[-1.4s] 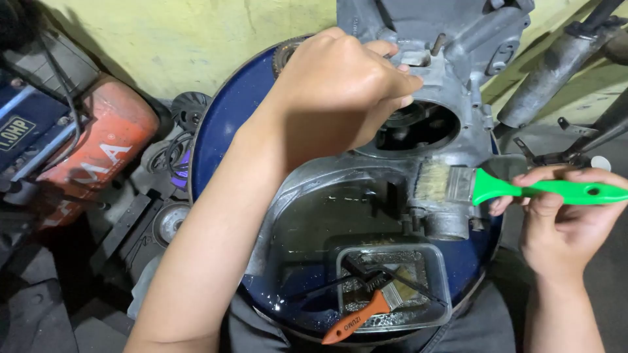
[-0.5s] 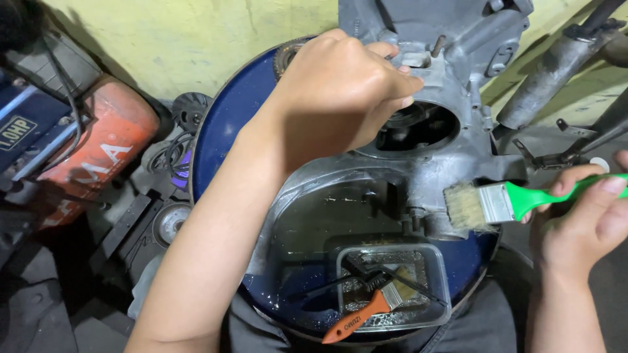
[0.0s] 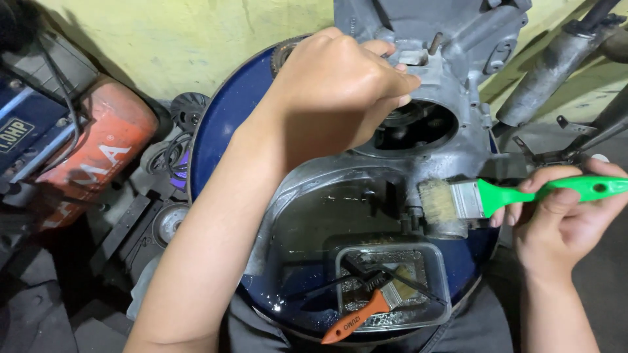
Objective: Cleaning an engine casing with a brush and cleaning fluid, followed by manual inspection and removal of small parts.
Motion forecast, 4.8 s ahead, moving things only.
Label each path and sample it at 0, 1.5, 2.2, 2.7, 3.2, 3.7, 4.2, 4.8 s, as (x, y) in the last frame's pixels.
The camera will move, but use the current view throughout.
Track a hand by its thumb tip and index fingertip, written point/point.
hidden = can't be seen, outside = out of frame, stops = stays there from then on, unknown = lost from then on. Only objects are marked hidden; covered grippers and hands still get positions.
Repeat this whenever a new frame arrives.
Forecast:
green-handled paintbrush: (505, 196) (511, 185) (510, 190) (527, 186) (529, 186) (475, 210) (470, 214) (466, 215)
left hand: (396, 87)/(389, 103) (397, 84)/(397, 98) (400, 87)/(409, 96) (396, 87)/(411, 93) stops
right hand: (570, 190)/(584, 173) (548, 196)/(594, 194) (541, 198)/(597, 195) (557, 199)/(617, 210) (560, 200)/(623, 208) (489, 230)/(543, 219) (482, 251)/(479, 242) (452, 247)/(455, 242)

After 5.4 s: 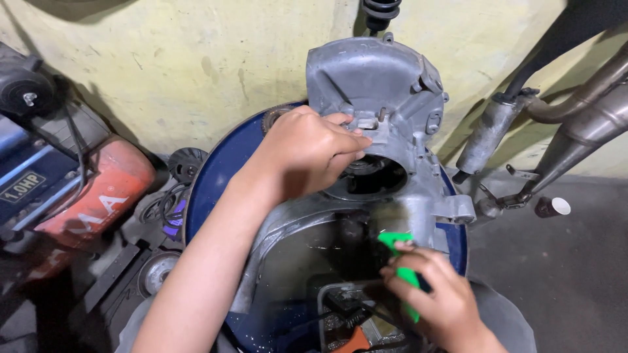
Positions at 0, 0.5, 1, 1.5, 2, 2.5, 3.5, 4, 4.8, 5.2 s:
green-handled paintbrush: (399, 251) (360, 247) (362, 243) (367, 237) (355, 248) (347, 245) (405, 240) (433, 234) (390, 249) (364, 259)
right hand: (392, 282)/(386, 273) (356, 280)/(351, 273) (371, 276)/(363, 275) (366, 268)/(370, 267) (344, 284)/(341, 282) (357, 274)/(349, 278) (404, 285)/(400, 272) (442, 269)/(425, 269) (397, 276)/(383, 286) (358, 294)/(355, 281)

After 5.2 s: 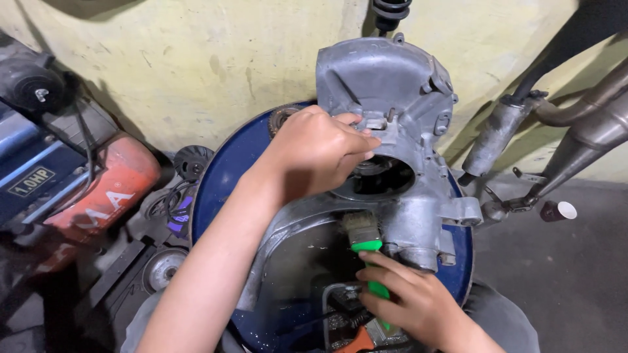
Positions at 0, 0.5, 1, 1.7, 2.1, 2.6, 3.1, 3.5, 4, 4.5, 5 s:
green-handled paintbrush: (370, 259) (368, 265) (366, 256) (384, 256) (415, 244) (393, 254) (375, 246) (463, 223) (464, 220) (464, 228) (487, 230)
right hand: (363, 293)/(361, 280) (365, 293)/(365, 301) (360, 285)/(359, 286) (393, 293)/(386, 292) (416, 273)/(402, 275) (387, 283)/(388, 274) (380, 281)/(374, 280) (476, 232)/(514, 229) (490, 220)/(517, 196) (484, 225)/(536, 192) (510, 230)/(553, 238)

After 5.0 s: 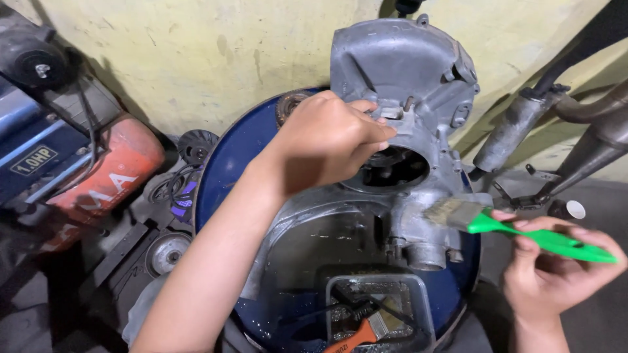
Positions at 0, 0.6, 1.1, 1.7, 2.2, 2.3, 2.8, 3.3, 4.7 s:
green-handled paintbrush: (502, 227) (455, 232) (435, 230) (459, 230) (466, 226) (460, 226) (450, 229) (385, 223) (376, 204)
left hand: (380, 141)/(389, 142) (378, 139)/(388, 140) (376, 140)/(389, 140) (375, 140)/(390, 143) (375, 141)/(389, 140) (373, 141)/(388, 143) (376, 141)/(386, 145) (376, 145)/(392, 138) (368, 137)/(389, 140)
right hand: (527, 229)/(576, 240) (467, 254)/(505, 255) (437, 254)/(464, 253) (465, 256)/(495, 263) (476, 245)/(513, 254) (473, 249)/(504, 255) (458, 243)/(500, 249) (388, 252)/(405, 248) (374, 222)/(375, 214)

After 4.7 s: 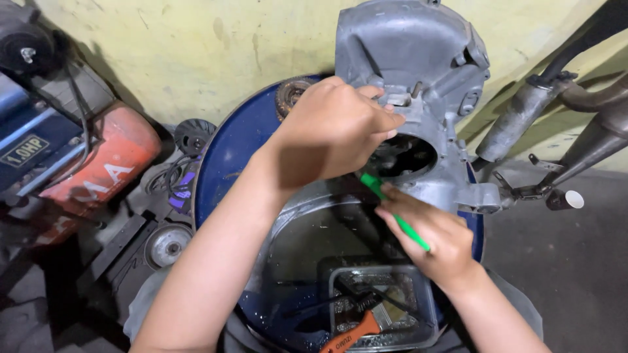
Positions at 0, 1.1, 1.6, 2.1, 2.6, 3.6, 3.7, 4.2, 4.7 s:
green-handled paintbrush: (383, 196) (379, 206) (417, 216) (379, 231) (458, 223) (480, 216) (480, 215) (487, 215) (494, 224)
right hand: (380, 214)/(382, 207) (379, 236)/(381, 227) (423, 239)/(435, 233) (376, 263)/(377, 234) (457, 248)/(491, 253) (515, 207)/(552, 209) (518, 206)/(553, 206) (516, 210)/(558, 208) (519, 214)/(563, 218)

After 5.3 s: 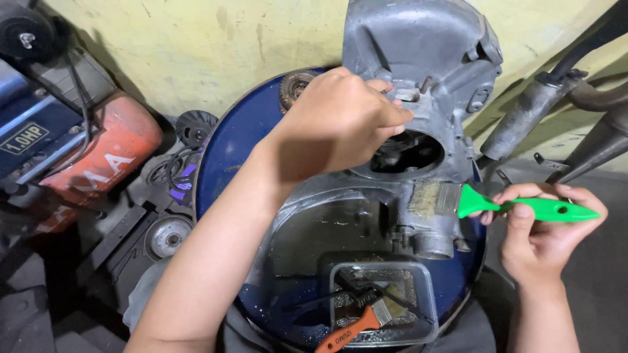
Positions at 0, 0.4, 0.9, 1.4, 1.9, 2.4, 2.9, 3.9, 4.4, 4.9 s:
green-handled paintbrush: (486, 204) (460, 216) (423, 230) (449, 227) (443, 226) (443, 228) (431, 226) (458, 220) (388, 234) (449, 223)
left hand: (387, 120)/(403, 128) (388, 119)/(382, 141) (388, 113)/(369, 139) (389, 121)/(381, 141) (391, 120)/(394, 136) (394, 111)/(371, 140) (397, 119)/(392, 137) (392, 123)/(392, 138) (389, 121)/(397, 133) (392, 124)/(382, 145)
right hand: (519, 204)/(554, 199) (490, 227)/(514, 209) (412, 263)/(429, 250) (426, 264)/(436, 259) (427, 272)/(425, 247) (421, 258)/(422, 269) (415, 258)/(414, 252) (449, 268)/(446, 266) (370, 264)/(369, 271) (441, 266)/(441, 264)

